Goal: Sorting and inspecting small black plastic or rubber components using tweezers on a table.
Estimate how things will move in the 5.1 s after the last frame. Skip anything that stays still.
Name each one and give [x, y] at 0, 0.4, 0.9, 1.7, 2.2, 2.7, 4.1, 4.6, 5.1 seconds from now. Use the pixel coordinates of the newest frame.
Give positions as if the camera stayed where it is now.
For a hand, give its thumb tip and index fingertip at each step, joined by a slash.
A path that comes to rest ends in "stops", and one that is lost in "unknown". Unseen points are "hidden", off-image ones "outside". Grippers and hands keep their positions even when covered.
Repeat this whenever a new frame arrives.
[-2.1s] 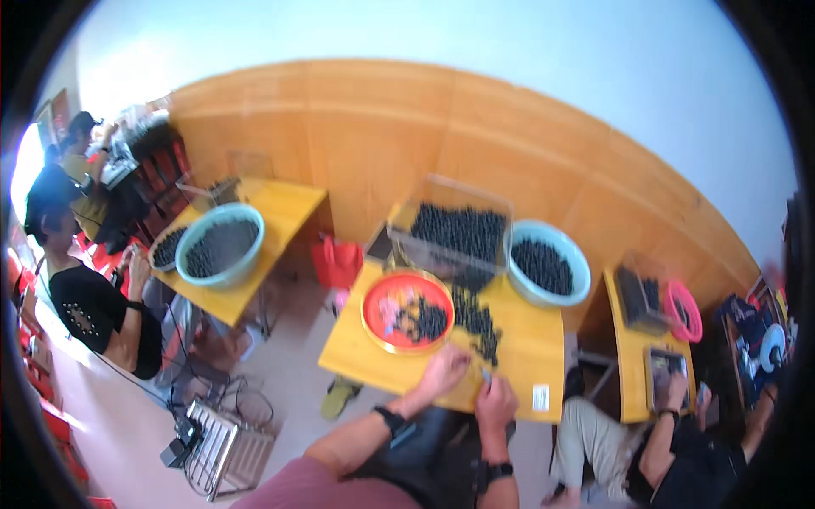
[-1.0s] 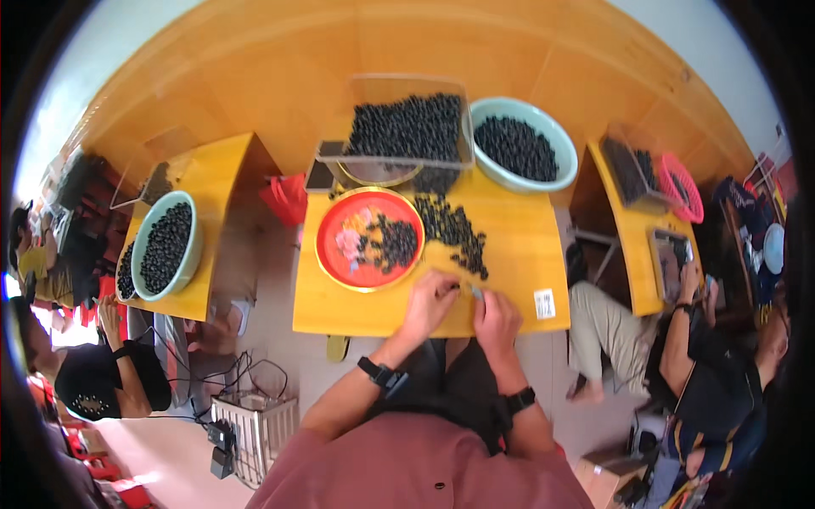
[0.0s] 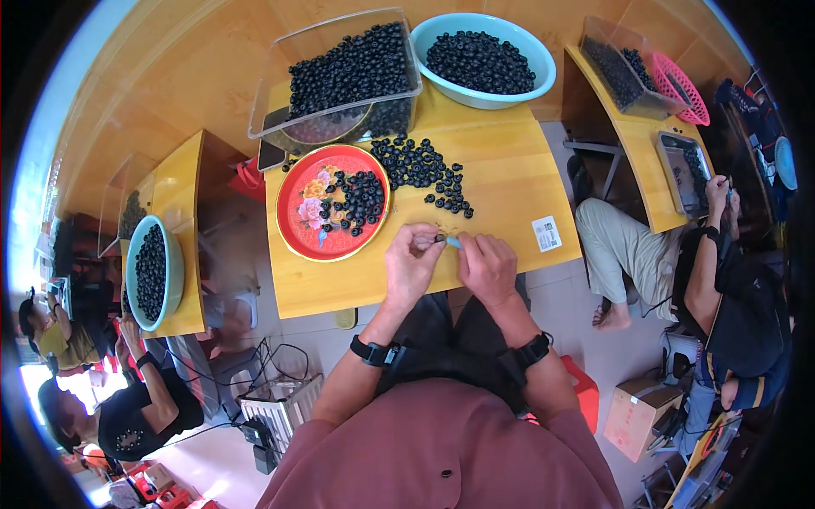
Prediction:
left hand: [441, 243]/[433, 231] [430, 243]/[426, 232] [418, 208]/[424, 194] [426, 219]/[428, 211] [439, 233]/[434, 225] [439, 244]/[433, 228] [435, 245]/[429, 237] [428, 238]/[422, 227] [433, 242]/[425, 227]

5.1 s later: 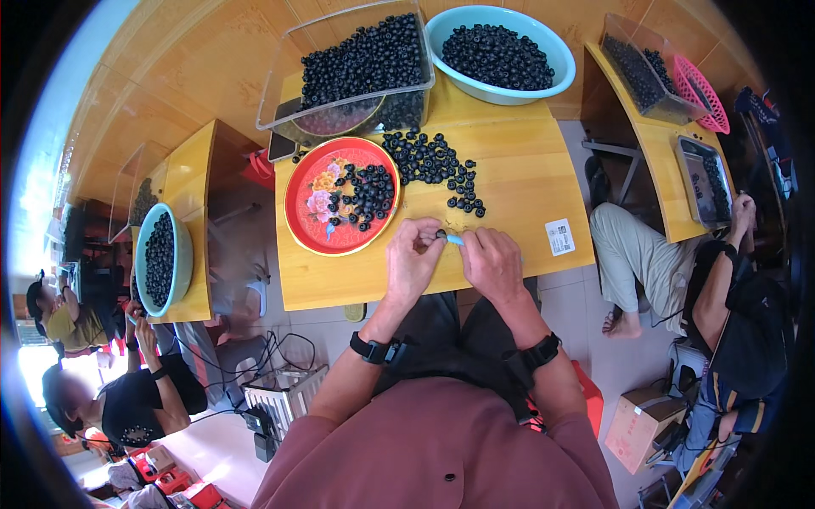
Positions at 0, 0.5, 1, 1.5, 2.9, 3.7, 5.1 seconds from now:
small black component: [441, 234] [439, 235] [364, 194] hidden hidden hidden hidden
left hand: [443, 239]/[436, 224] [441, 241]/[434, 228] [370, 203]/[364, 192] [439, 207]/[441, 191] [439, 233]/[435, 220] [447, 235]/[442, 218] [445, 234]/[439, 224]

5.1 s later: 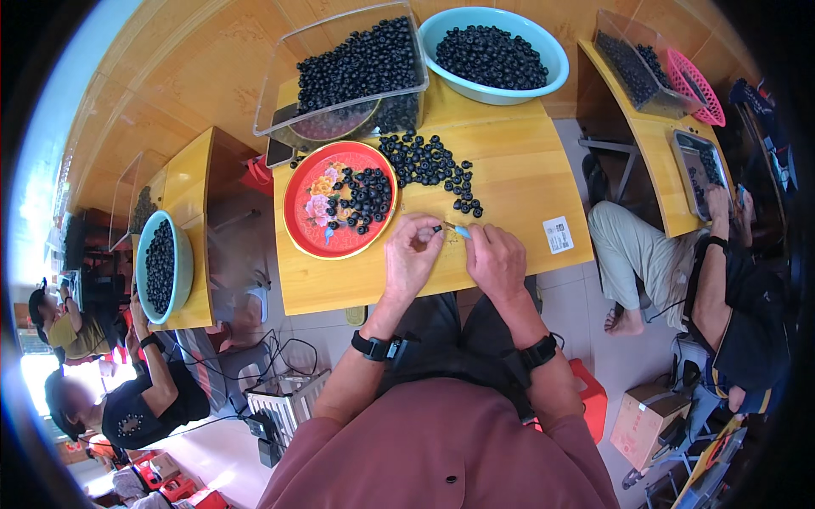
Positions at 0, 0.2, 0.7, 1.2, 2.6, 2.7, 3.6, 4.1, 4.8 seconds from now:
bunch of small black components: [397, 145] [397, 145] [397, 145] [397, 145] [397, 145] [397, 145] [394, 131] [422, 177] [424, 192]
left hand: [443, 235]/[437, 226] [439, 232]/[433, 220] [442, 234]/[435, 220] [443, 235]/[435, 221] [444, 235]/[436, 218] [445, 235]/[438, 220] [389, 158]/[399, 131] [410, 181]/[418, 163] [450, 223]/[450, 208]

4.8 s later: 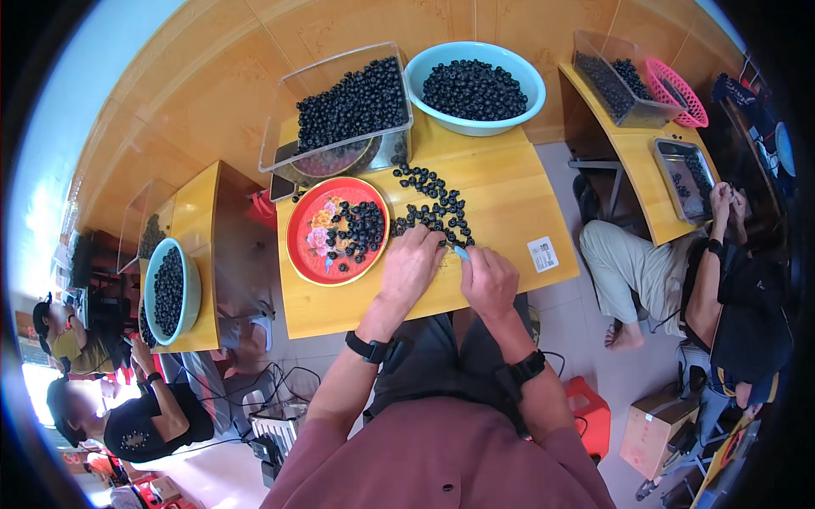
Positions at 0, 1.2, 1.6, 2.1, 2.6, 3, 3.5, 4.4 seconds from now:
blue-handled tweezers tool: [461, 252] [457, 255] [454, 260] [448, 264] [448, 264] [453, 258] [453, 257] [449, 264]
small black component: [442, 243] [430, 255] [433, 258] [436, 261] [436, 261] [431, 258] [356, 232] hidden
left hand: [441, 250]/[441, 236] [435, 260]/[428, 249] [439, 264]/[430, 251] [439, 267]/[432, 249] [439, 265]/[429, 252] [433, 264]/[428, 251] [357, 241]/[351, 234] [433, 266]/[428, 246]

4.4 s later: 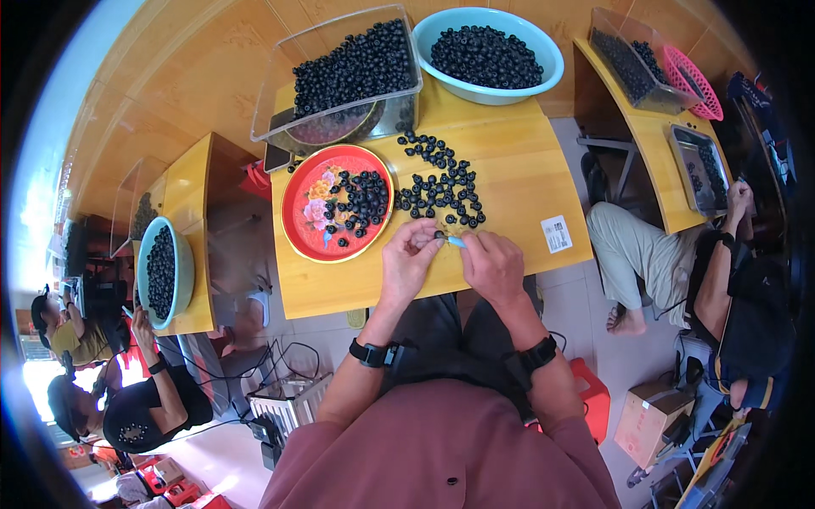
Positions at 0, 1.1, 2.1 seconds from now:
small black component: [439, 234] [456, 239] [440, 236]
left hand: [439, 241]/[434, 220] [449, 246]/[445, 237] [442, 244]/[439, 234]

